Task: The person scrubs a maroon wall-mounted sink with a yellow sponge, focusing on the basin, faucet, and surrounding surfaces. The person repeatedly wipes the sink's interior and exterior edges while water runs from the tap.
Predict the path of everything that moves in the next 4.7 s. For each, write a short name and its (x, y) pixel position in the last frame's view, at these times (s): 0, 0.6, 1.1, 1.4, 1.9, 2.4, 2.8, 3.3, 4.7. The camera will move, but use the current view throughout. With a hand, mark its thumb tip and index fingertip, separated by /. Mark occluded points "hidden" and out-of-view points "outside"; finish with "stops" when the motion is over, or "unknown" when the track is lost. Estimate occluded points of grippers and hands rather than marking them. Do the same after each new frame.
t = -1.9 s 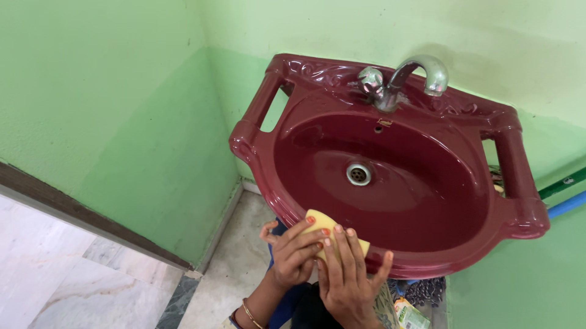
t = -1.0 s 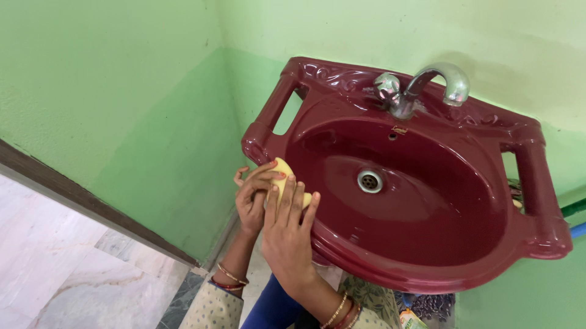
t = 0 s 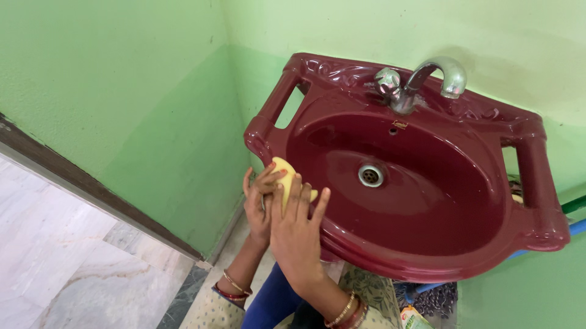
yellow sponge: (288, 180) (313, 213) (282, 167) (278, 152) (286, 175) (310, 209) (343, 237) (402, 270) (446, 277)
left hand: (276, 187)/(279, 188) (300, 217)/(300, 221) (270, 173)/(273, 172) (266, 163)/(271, 155) (271, 184)/(276, 181) (295, 223)/(298, 222) (326, 255)/(329, 252) (382, 293)/(386, 280) (418, 317)/(434, 289)
right hand: (280, 214)/(284, 183) (301, 240)/(307, 215) (271, 200)/(279, 169) (268, 187)/(275, 157) (277, 207)/(283, 177) (305, 241)/(307, 216) (338, 265)/(342, 248) (395, 288)/(397, 278) (447, 299)/(450, 272)

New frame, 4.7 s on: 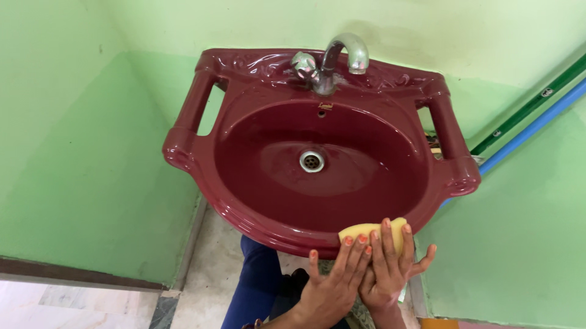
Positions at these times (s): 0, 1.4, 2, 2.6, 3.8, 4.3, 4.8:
yellow sponge: (374, 235) (409, 203) (375, 221) (369, 223) (421, 189) (395, 216) (346, 229)
left hand: (359, 278)/(365, 248) (406, 242)/(415, 210) (367, 260)/(372, 227) (363, 267)/(362, 233) (419, 239)/(427, 205) (387, 262)/(395, 226) (333, 271)/(339, 237)
right hand: (375, 255)/(375, 229) (424, 212)/(411, 201) (379, 233)/(377, 215) (379, 244)/(371, 220) (435, 197)/(424, 187) (405, 231)/(400, 212) (351, 251)/(349, 225)

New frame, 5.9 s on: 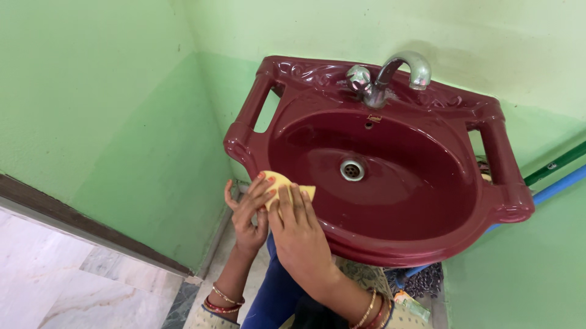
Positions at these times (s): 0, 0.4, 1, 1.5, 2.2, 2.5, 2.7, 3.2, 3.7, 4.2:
yellow sponge: (284, 187) (270, 162) (280, 128) (288, 107) (310, 92) (321, 92) (330, 93) (331, 96) (331, 96) (327, 93)
left hand: (263, 202)/(274, 194) (248, 174)/(259, 164) (273, 155)/(271, 135) (276, 125)/(278, 108) (299, 104)/(307, 94) (310, 106)/(317, 93) (332, 103)/(330, 92) (323, 101)/(319, 104) (320, 106)/(325, 100) (320, 106)/(319, 90)
right hand: (278, 222)/(278, 200) (262, 192)/(261, 170) (284, 150)/(275, 132) (302, 126)/(286, 102) (315, 106)/(313, 91) (324, 104)/(323, 93) (340, 110)/(340, 99) (342, 111)/(340, 101) (330, 113)/(330, 99) (335, 117)/(327, 99)

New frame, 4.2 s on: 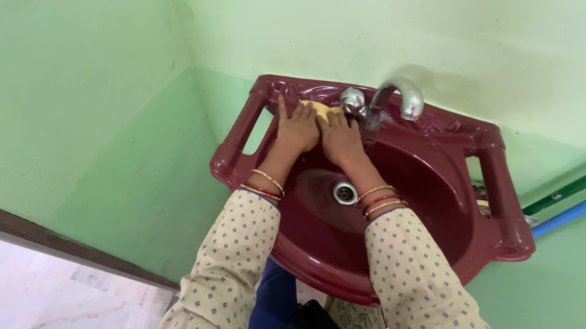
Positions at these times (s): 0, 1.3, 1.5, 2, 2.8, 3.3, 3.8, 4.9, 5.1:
yellow sponge: (320, 111) (273, 139) (280, 129) (312, 114) (315, 112) (327, 112) (307, 117) (312, 116) (320, 113)
left hand: (312, 123)/(312, 107) (264, 156)/(260, 147) (273, 144)/(267, 138) (297, 126)/(295, 120) (306, 121)/(300, 116) (316, 129)/(324, 114) (295, 129)/(292, 132) (294, 137)/(296, 130) (306, 131)/(307, 120)
right hand: (328, 135)/(320, 116) (291, 156)/(275, 145) (298, 149)/(282, 137) (325, 135)/(309, 120) (324, 143)/(316, 118) (337, 134)/(332, 119) (319, 142)/(307, 122) (326, 140)/(315, 120) (335, 132)/(325, 116)

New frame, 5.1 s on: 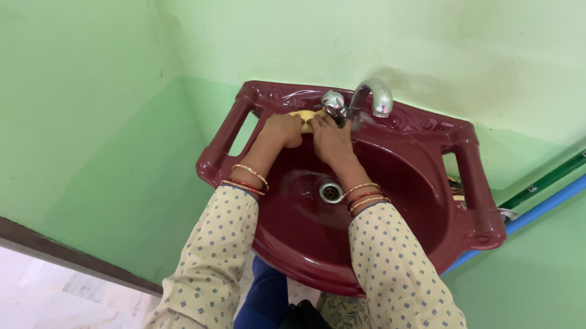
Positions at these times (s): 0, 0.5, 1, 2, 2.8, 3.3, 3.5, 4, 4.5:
yellow sponge: (306, 119) (318, 124) (331, 130) (379, 127) (404, 136) (431, 140) (433, 141) (441, 155) (461, 187)
left hand: (293, 136)/(294, 126) (313, 129)/(315, 126) (323, 139)/(323, 136) (376, 140)/(374, 133) (398, 148)/(400, 136) (422, 159)/(429, 143) (421, 160)/(428, 145) (426, 172)/(436, 159) (434, 204)/(453, 195)
right hand: (321, 137)/(311, 121) (323, 130)/(318, 116) (337, 137)/(335, 131) (389, 129)/(397, 129) (417, 143)/(407, 137) (439, 146)/(436, 136) (452, 156)/(435, 142) (461, 170)/(443, 156) (473, 206)/(457, 192)

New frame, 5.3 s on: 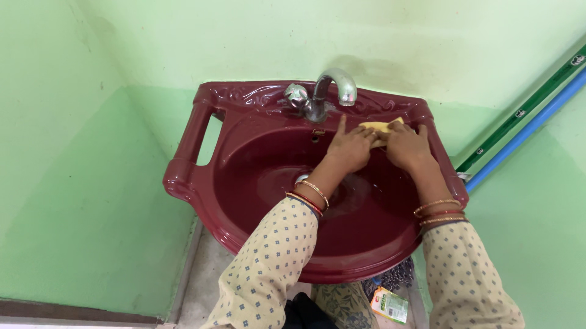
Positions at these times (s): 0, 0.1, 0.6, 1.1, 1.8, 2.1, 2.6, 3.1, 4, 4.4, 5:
yellow sponge: (380, 131) (371, 127) (342, 118) (375, 132) (395, 147) (379, 134) (401, 156) (417, 183) (410, 173) (409, 199) (370, 240)
left hand: (364, 146)/(376, 130) (354, 145)/(369, 129) (340, 132)/(337, 131) (365, 152)/(368, 139) (380, 163)/(384, 150) (368, 158)/(374, 134) (385, 175)/(392, 161) (406, 204)/(406, 193) (418, 199)/(416, 186) (416, 222)/(400, 220) (362, 245)/(350, 249)
right hand: (392, 144)/(379, 136) (386, 141)/(369, 131) (362, 138)/(345, 124) (392, 146)/(376, 137) (406, 160)/(397, 151) (397, 146)/(384, 136) (413, 171)/(406, 161) (433, 202)/(418, 189) (420, 183)/(407, 177) (416, 215)/(407, 204) (374, 238)/(369, 231)

